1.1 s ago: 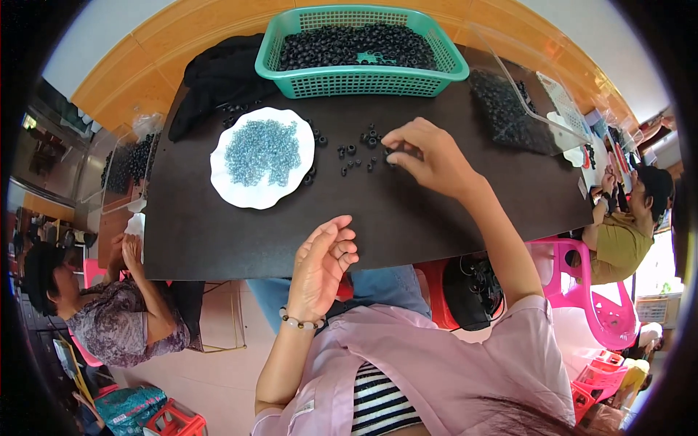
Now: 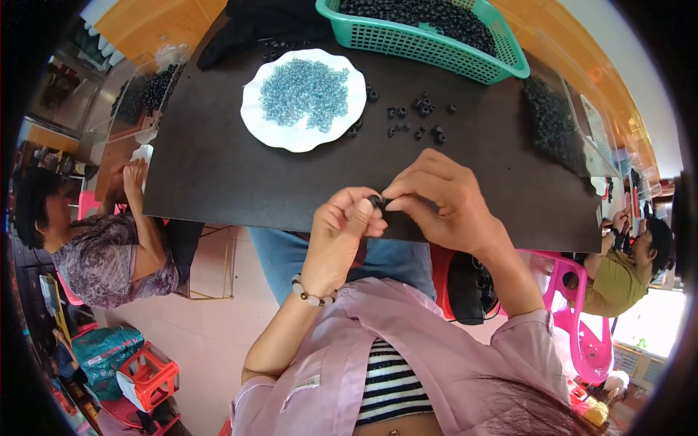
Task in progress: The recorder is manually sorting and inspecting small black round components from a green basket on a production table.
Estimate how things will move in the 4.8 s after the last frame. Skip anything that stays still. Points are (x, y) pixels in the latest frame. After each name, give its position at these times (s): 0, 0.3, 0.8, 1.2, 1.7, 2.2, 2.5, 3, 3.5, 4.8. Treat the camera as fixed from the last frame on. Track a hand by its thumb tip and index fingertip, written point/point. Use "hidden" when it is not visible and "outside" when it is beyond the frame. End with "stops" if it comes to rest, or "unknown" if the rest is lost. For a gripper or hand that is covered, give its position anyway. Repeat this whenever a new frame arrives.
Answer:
black round plastic housing: (375, 203) (344, 194) (339, 187) (333, 185) (340, 188) (324, 184) (327, 185) (324, 182) (350, 214) (340, 217)
tiny silver-blue metal spring: hidden hidden hidden hidden hidden hidden hidden (329, 130) (353, 208) (341, 217)
left hand: (368, 199)/(377, 196) (337, 191)/(350, 188) (327, 185)/(346, 184) (320, 183)/(341, 183) (327, 190)/(349, 184) (315, 189)/(332, 180) (317, 188)/(334, 178) (315, 186)/(329, 177) (336, 212)/(349, 212) (330, 218)/(346, 214)
right hand: (400, 205)/(396, 194) (399, 178)/(395, 167) (393, 160)/(388, 148) (343, 122)/(336, 118) (315, 120)/(315, 119) (314, 123)/(314, 120) (310, 109)/(308, 106) (332, 120)/(320, 130) (359, 208)/(350, 204) (383, 165)/(384, 156)

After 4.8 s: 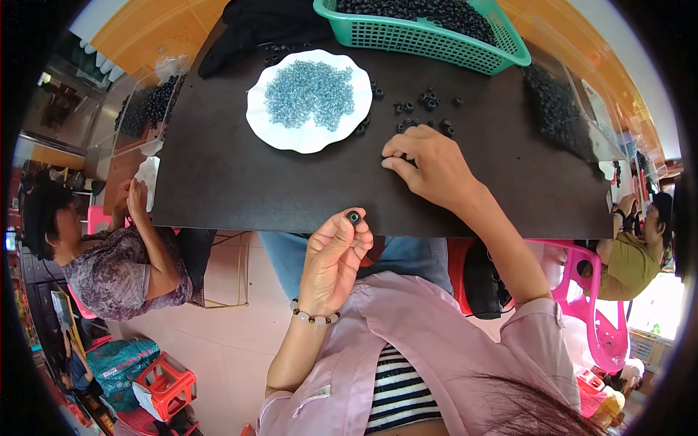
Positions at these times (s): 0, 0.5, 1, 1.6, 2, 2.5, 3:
black round plastic housing: (353, 217) (369, 219) (373, 228) (376, 235) (376, 240) (373, 255) (376, 264)
small black plastic plunger: hidden (396, 201) (388, 231) (385, 238) (384, 244) (382, 259) (384, 266)
tiny silver-blue metal spring: (354, 217) (370, 219) hidden hidden hidden hidden hidden
left hand: (343, 219)/(359, 214) (354, 222)/(374, 213) (358, 231)/(376, 221) (363, 240)/(377, 226) (362, 244)/(378, 233) (358, 256)/(372, 250) (365, 266)/(379, 258)
right hand: (393, 163)/(393, 154) (405, 201)/(396, 192) (399, 231)/(394, 219) (392, 241)/(391, 229) (393, 247)/(388, 234) (387, 270)/(358, 245) (387, 279)/(362, 256)

